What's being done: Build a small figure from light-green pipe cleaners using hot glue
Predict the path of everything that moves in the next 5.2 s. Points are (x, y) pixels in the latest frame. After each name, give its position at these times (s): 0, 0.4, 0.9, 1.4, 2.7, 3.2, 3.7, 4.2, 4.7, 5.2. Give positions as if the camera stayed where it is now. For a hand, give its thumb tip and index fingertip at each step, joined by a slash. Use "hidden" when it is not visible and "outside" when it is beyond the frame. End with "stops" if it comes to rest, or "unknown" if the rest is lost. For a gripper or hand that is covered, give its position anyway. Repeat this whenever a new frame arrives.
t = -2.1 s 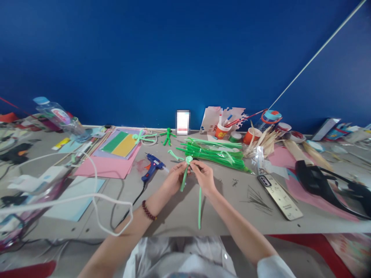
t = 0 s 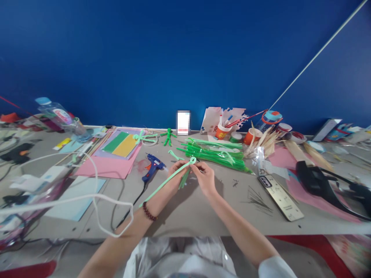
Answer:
light-green pipe cleaner figure with long tail: (191, 163) (191, 163) (183, 178) (186, 169) (182, 163) (161, 159) (146, 158) (125, 156) (134, 159) (170, 155)
blue hot glue gun: (154, 165) (154, 165) (154, 165) (154, 165) (154, 165) (154, 165) (155, 165) (155, 170) (165, 171) (207, 156)
left hand: (189, 167)/(188, 164) (190, 167)/(188, 166) (192, 169)/(196, 173) (184, 157)/(187, 166) (180, 163)/(183, 167) (161, 162)/(166, 159) (149, 161)/(148, 159) (128, 158)/(129, 157) (136, 161)/(137, 161) (172, 157)/(172, 156)
right hand: (192, 166)/(192, 169) (193, 165)/(193, 170) (192, 165)/(190, 166) (191, 173)/(192, 163) (187, 163)/(182, 157) (159, 173)/(161, 178) (146, 178)/(148, 179) (155, 178)/(165, 181) (163, 176)/(168, 178) (199, 164)/(198, 158)

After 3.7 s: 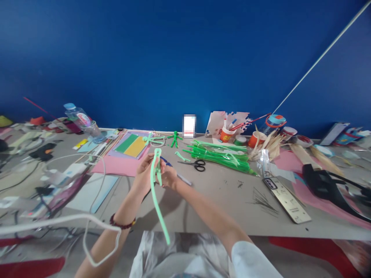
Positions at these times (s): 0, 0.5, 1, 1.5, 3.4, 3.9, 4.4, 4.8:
light-green pipe cleaner figure with long tail: (157, 157) (139, 155) (145, 157) (177, 155) (184, 158) (177, 154) stops
blue hot glue gun: (165, 163) (165, 167) (175, 167) (213, 154) (203, 167) (204, 171) (205, 171) (206, 169)
left hand: (159, 159)/(158, 158) (141, 156)/(141, 156) (147, 159)/(148, 160) (180, 156)/(179, 156) (184, 160)/(183, 160) (178, 155)/(181, 156) stops
right hand: (154, 177)/(156, 179) (163, 177)/(171, 180) (171, 175)/(175, 178) (205, 163)/(203, 159) (198, 177)/(196, 176) (200, 181)/(198, 179) (200, 181)/(198, 179) (202, 179)/(197, 177)

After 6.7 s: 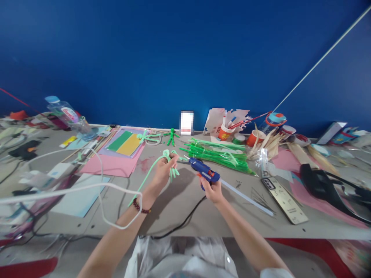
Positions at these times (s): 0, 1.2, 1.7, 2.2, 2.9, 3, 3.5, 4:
light-green pipe cleaner figure with long tail: (167, 157) (179, 155) (181, 156) (183, 157) stops
left hand: (178, 157)/(176, 161) (179, 159)/(181, 163) (182, 160)/(181, 157) (184, 162)/(182, 160) stops
right hand: (201, 177)/(196, 175) (210, 171)/(202, 172) (199, 176)/(196, 176) unknown

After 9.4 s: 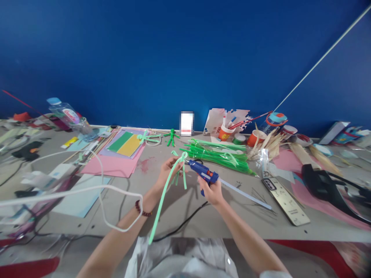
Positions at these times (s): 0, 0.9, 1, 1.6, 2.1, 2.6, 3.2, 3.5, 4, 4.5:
light-green pipe cleaner figure with long tail: (184, 158) (184, 158) (184, 158) (185, 159) (184, 158) (183, 158) (181, 157) (182, 157) (178, 155) (174, 153)
blue hot glue gun: (205, 172) (205, 172) (205, 172) (205, 172) (206, 172) (208, 172) (206, 173) (206, 173) (208, 167) (200, 188)
right hand: (199, 177)/(197, 181) (199, 177)/(198, 184) (199, 177)/(198, 183) (199, 177)/(198, 182) (199, 177)/(198, 183) (201, 176)/(198, 179) (199, 177)/(196, 181) (198, 177)/(196, 181) (206, 165)/(201, 175) (202, 187)/(204, 202)

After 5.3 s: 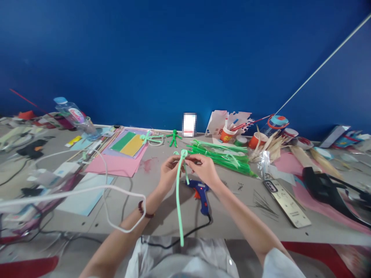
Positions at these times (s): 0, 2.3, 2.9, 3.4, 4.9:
left hand: (184, 161)/(183, 159) (180, 160)/(181, 166) (181, 160)/(179, 169) (179, 157)/(180, 162) (185, 167)/(188, 166)
right hand: (187, 160)/(186, 160) (183, 158)/(182, 162) (183, 159)/(184, 163) (188, 154)/(187, 153) (198, 154)/(188, 152)

